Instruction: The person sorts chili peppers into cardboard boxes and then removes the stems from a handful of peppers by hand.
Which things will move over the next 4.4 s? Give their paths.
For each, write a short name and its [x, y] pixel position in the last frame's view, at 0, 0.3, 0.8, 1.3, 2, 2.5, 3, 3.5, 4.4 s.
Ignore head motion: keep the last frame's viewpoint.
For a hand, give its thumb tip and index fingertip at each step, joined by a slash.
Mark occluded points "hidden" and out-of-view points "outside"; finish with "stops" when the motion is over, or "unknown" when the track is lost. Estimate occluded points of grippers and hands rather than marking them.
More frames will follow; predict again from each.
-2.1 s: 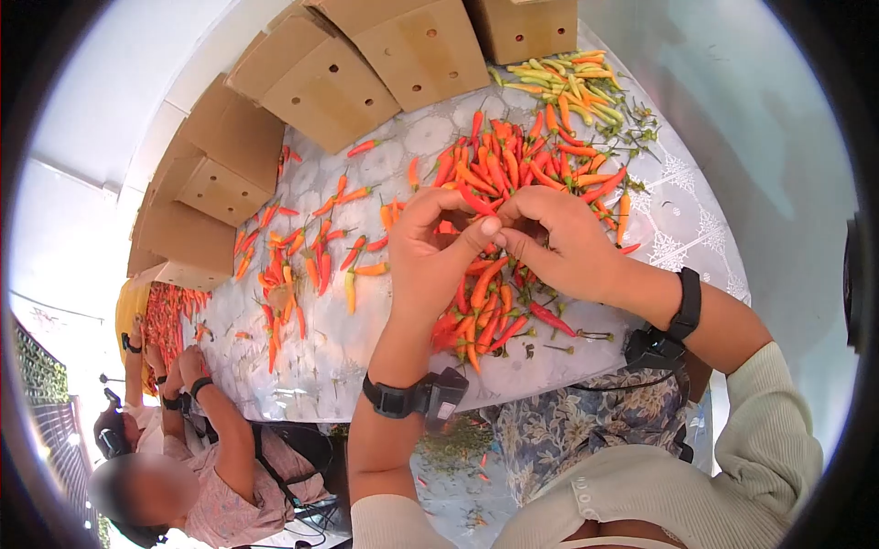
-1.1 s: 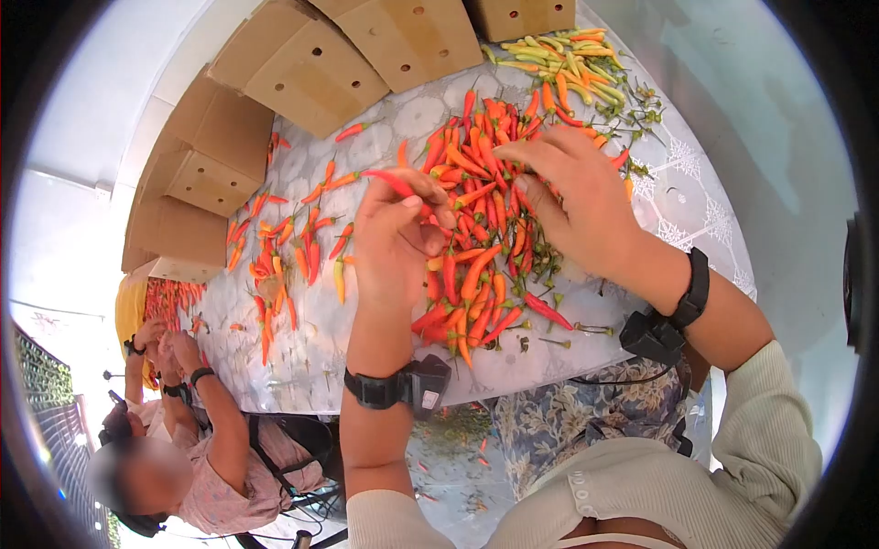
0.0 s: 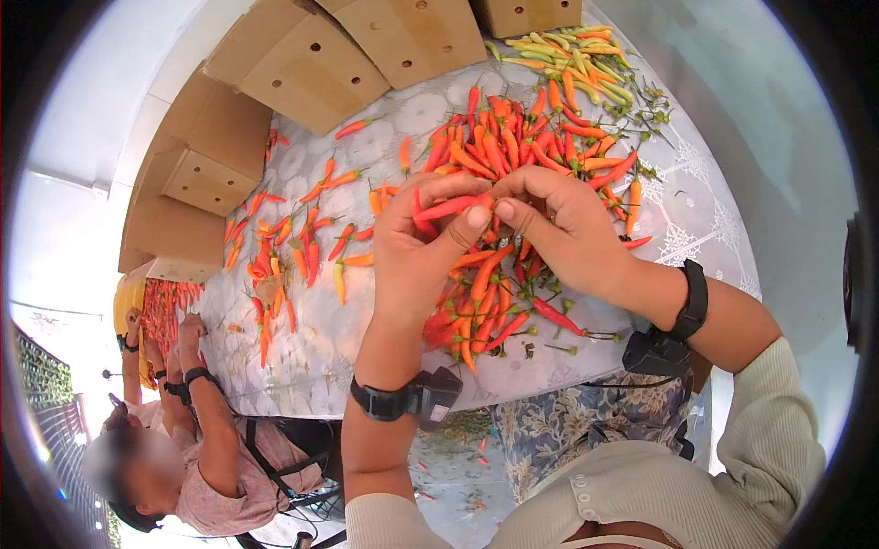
bunch of red chili peppers: [420, 217] [422, 213] [426, 211] [433, 209] [415, 198] [431, 210] [446, 216] [452, 219] [400, 211]
red chili pepper: [555, 316] [555, 316] [555, 316] [555, 316] [524, 248] [492, 185] [482, 206] [482, 215] hidden
left hand: [479, 204]/[469, 181] [475, 208]/[467, 186] [462, 210]/[470, 197] [452, 208]/[472, 214] [426, 181]/[447, 197] [461, 194]/[469, 198] [495, 217]/[484, 195] [486, 217]/[488, 205] [405, 185]/[418, 185]
right hand: [498, 210]/[495, 208] [502, 228]/[508, 215] [504, 239]/[510, 229] [509, 254]/[507, 247] [540, 316]/[557, 292] [528, 198]/[532, 181] [510, 239]/[522, 234] [519, 262]/[531, 251] [556, 148]/[549, 127]

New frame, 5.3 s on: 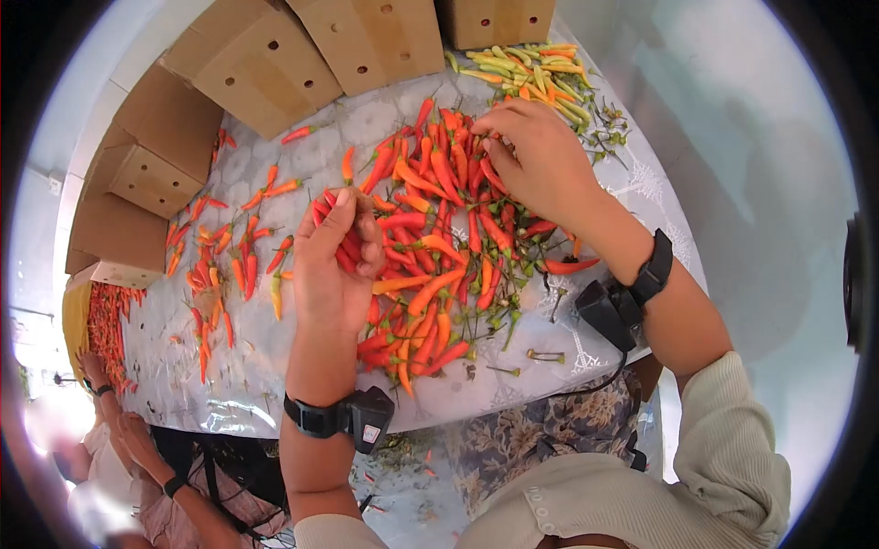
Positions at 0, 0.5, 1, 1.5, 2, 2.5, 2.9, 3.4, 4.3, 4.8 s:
bunch of red chili peppers: [336, 226] [330, 226] [350, 231] [370, 226] [379, 226] [365, 225] [339, 222] [371, 236] [333, 230] [322, 228]
red chili pepper: hidden hidden [458, 170] [406, 195] [400, 217] hidden hidden hidden hidden hidden
left hand: [340, 194]/[356, 201] [335, 191]/[350, 201] [356, 192]/[370, 203] [411, 210]/[412, 209] [425, 222]/[417, 208] [413, 222]/[396, 206] [375, 217]/[368, 199] [410, 222]/[411, 202] [341, 194]/[349, 193] [339, 194]/[349, 208]
right hand: [493, 139]/[486, 128] [452, 151]/[442, 120] [456, 140]/[456, 125] [457, 205]/[472, 197] [454, 244]/[458, 231] [457, 226]/[460, 214] [433, 254]/[450, 230] [436, 271]/[460, 250] [506, 162]/[500, 145] [516, 131]/[523, 124]

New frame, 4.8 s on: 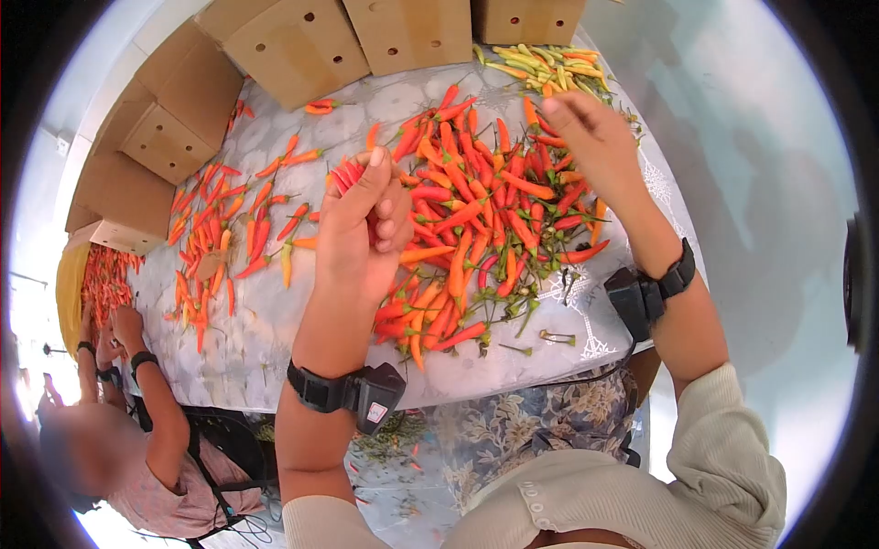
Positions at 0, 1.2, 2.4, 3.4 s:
bunch of red chili peppers: [353, 185] [397, 194] [364, 191] [374, 193]
orange-red chili pepper: [461, 215] hidden [458, 214] [441, 202]
left hand: [375, 153]/[383, 169] [448, 183]/[442, 167] [368, 147]/[380, 153] [408, 203]/[380, 206]
right hand: [543, 119]/[549, 114] [478, 212]/[482, 205] [497, 206]/[492, 195] [475, 220]/[493, 217]

